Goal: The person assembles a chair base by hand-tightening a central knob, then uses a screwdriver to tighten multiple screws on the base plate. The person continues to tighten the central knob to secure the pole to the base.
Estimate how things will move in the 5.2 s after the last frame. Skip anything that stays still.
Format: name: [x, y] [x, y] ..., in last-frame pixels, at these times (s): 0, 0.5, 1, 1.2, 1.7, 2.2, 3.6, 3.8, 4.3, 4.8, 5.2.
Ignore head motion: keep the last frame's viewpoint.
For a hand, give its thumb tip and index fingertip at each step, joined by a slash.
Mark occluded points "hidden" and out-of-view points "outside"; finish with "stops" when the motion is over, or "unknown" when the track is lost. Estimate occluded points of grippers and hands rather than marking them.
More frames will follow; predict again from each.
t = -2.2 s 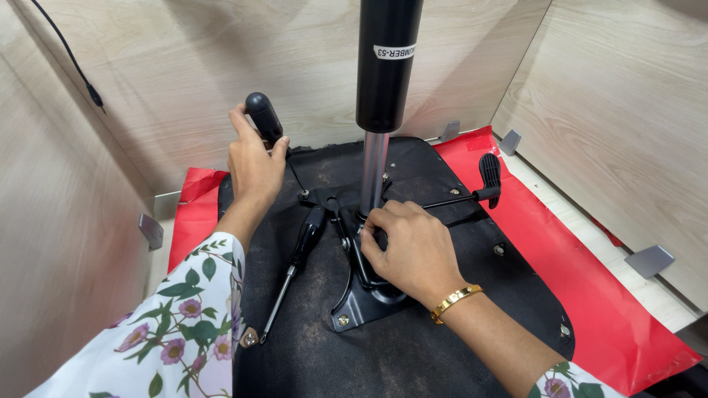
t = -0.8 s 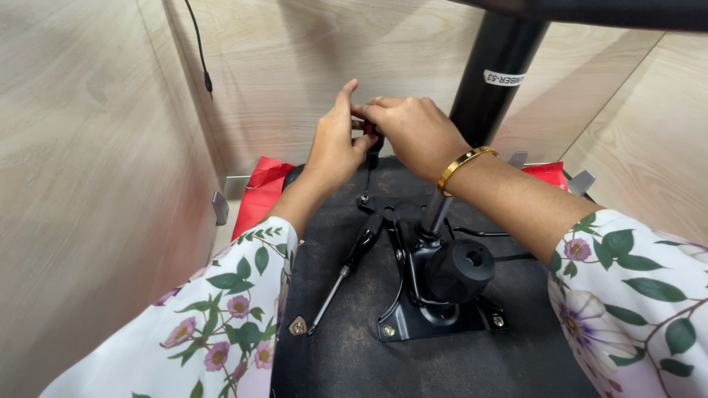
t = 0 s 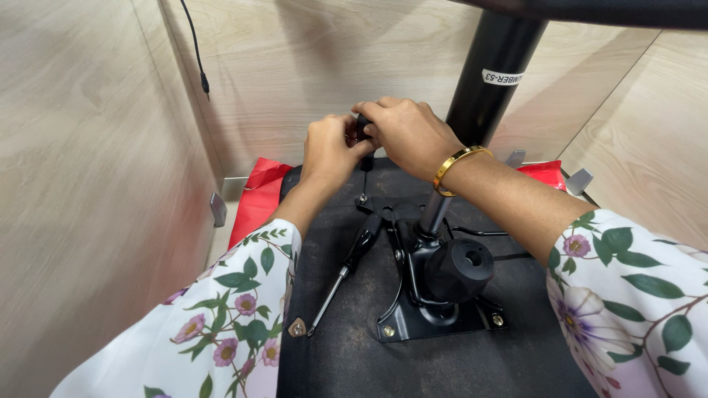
left hand: [378, 143]/[361, 140] [381, 144]/[370, 128] [378, 140]/[373, 121] [376, 141]/[370, 127] [377, 140]/[368, 129] [380, 137]/[369, 127] [381, 148]/[365, 127] [381, 147]/[362, 128] [375, 141]/[368, 126] [379, 152]/[368, 125] [381, 151]/[371, 118]
right hand: [367, 127]/[358, 111] [368, 133]/[368, 103] [364, 131]/[376, 115] [368, 131]/[369, 117] [372, 129]/[370, 117] [372, 127]/[369, 116] [366, 140]/[374, 121] [371, 134]/[368, 117] [363, 131]/[380, 114] [364, 135]/[377, 116] [372, 138]/[374, 120]

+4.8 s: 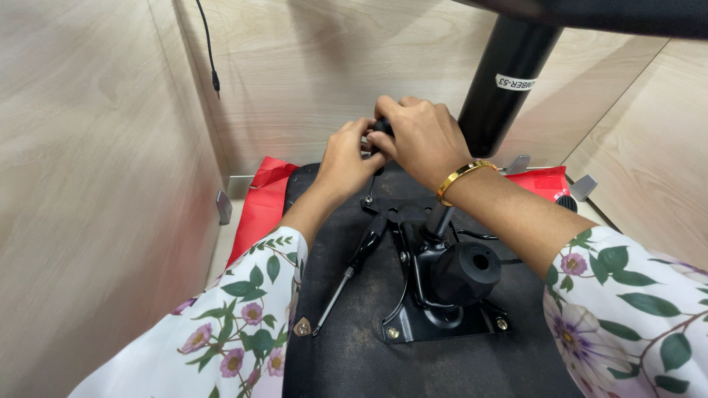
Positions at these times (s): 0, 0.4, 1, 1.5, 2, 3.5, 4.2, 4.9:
right hand: [373, 136]/[385, 118] [381, 140]/[383, 122] [382, 136]/[381, 120] [375, 147]/[375, 130] [383, 145]/[375, 123] [393, 138]/[377, 122] [376, 141]/[388, 124] [381, 139]/[384, 124]

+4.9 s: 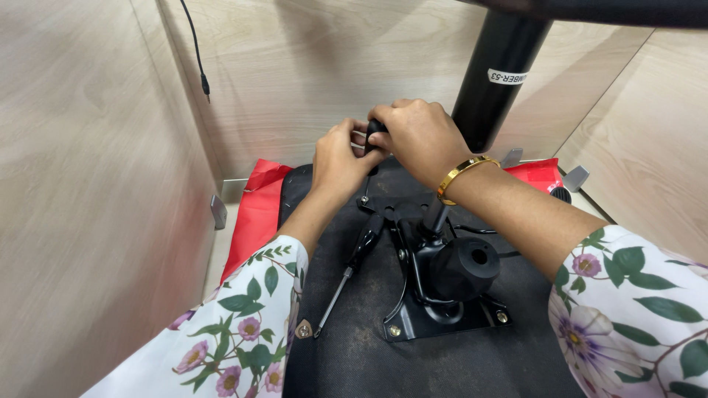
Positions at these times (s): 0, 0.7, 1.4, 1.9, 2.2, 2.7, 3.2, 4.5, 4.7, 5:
left hand: [385, 152]/[366, 133] [384, 151]/[367, 128] [384, 152]/[367, 131] [379, 153]/[368, 127] [381, 150]/[367, 118] [382, 154]/[363, 109] [385, 154]/[365, 113] [384, 155]/[368, 111] [379, 147]/[369, 105] [385, 156]/[360, 107]
right hand: [373, 137]/[375, 121] [372, 144]/[388, 125] [363, 148]/[384, 125] [360, 141]/[385, 122] [367, 137]/[384, 120] [370, 134]/[383, 118] [365, 143]/[381, 123] [368, 144]/[391, 135] [379, 142]/[373, 127] [365, 143]/[390, 133]

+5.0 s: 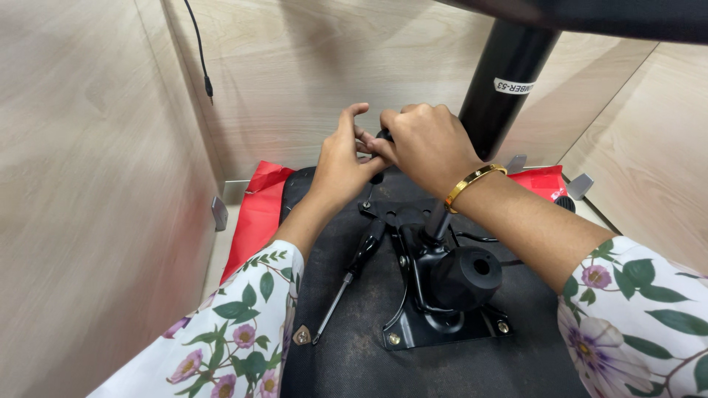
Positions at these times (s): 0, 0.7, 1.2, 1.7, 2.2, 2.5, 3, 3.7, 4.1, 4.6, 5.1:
left hand: [390, 159]/[365, 109] [382, 149]/[369, 102] [384, 152]/[376, 99] [385, 151]/[374, 95] [390, 152]/[376, 102] [392, 160]/[371, 99] [389, 157]/[366, 96] [387, 156]/[374, 134] [385, 157]/[373, 135] [385, 163]/[377, 141] [387, 167]/[377, 141]
right hand: [370, 146]/[395, 136] [376, 142]/[385, 126] [379, 146]/[383, 133] [379, 143]/[391, 130] [377, 143]/[392, 131] [381, 140]/[392, 132] [384, 140]/[382, 128] [385, 141]/[380, 132] [385, 143]/[379, 132] [373, 148]/[397, 135] [376, 152]/[399, 135]

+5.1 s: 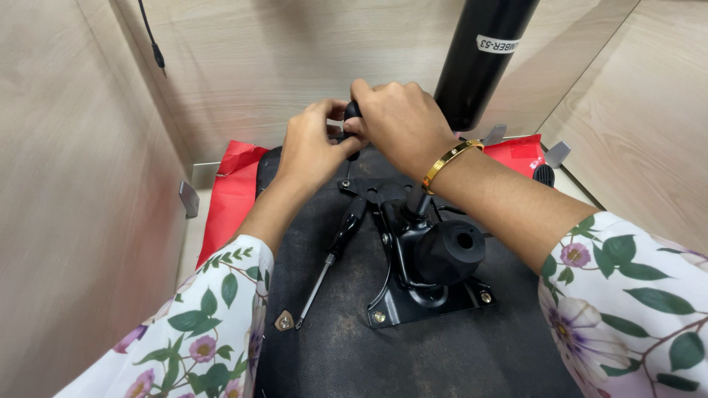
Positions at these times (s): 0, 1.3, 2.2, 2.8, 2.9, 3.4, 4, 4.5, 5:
left hand: [359, 141]/[346, 114] [366, 137]/[353, 107] [359, 128]/[352, 92] [358, 127]/[345, 87] [360, 130]/[350, 102] [357, 127]/[348, 105] [354, 129]/[342, 115] [357, 124]/[334, 118] [359, 122]/[332, 118]
right hand: [345, 125]/[368, 106] [339, 120]/[377, 110] [354, 116]/[358, 105] [346, 110]/[371, 100] [342, 110]/[377, 105] [347, 114]/[363, 106] [347, 121]/[348, 109] [366, 119]/[338, 104] [364, 117]/[332, 102]

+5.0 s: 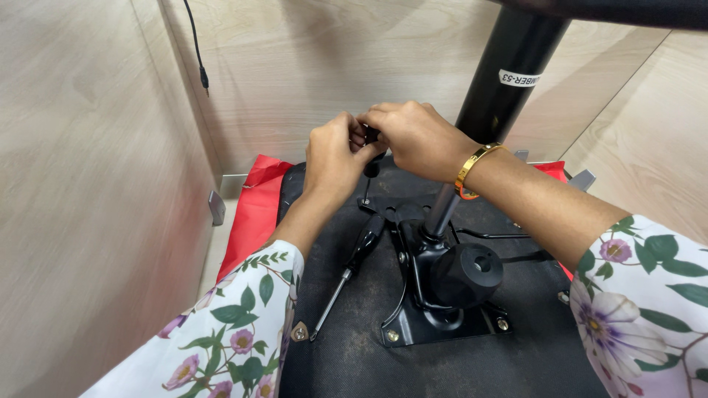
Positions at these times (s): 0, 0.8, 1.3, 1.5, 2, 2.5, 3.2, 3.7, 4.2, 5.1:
black-handled screwdriver: [372, 160] [373, 160] [373, 154] [373, 157] [372, 162] [370, 157] [375, 153] [374, 156] [379, 152] [383, 145]
left hand: [386, 143]/[360, 138] [385, 144]/[361, 140] [388, 148]/[366, 128] [389, 150]/[370, 129] [381, 154]/[379, 129] [376, 151]/[360, 130] [387, 151]/[371, 129] [381, 151]/[365, 134] [395, 152]/[374, 135] [377, 243]/[343, 219]
right hand: [392, 138]/[362, 123] [390, 141]/[362, 124] [389, 148]/[379, 123] [372, 138]/[378, 122] [360, 135]/[388, 130] [368, 141]/[369, 121] [363, 132]/[395, 125] [365, 139]/[387, 132] [364, 128]/[406, 132] [381, 126]/[397, 117]

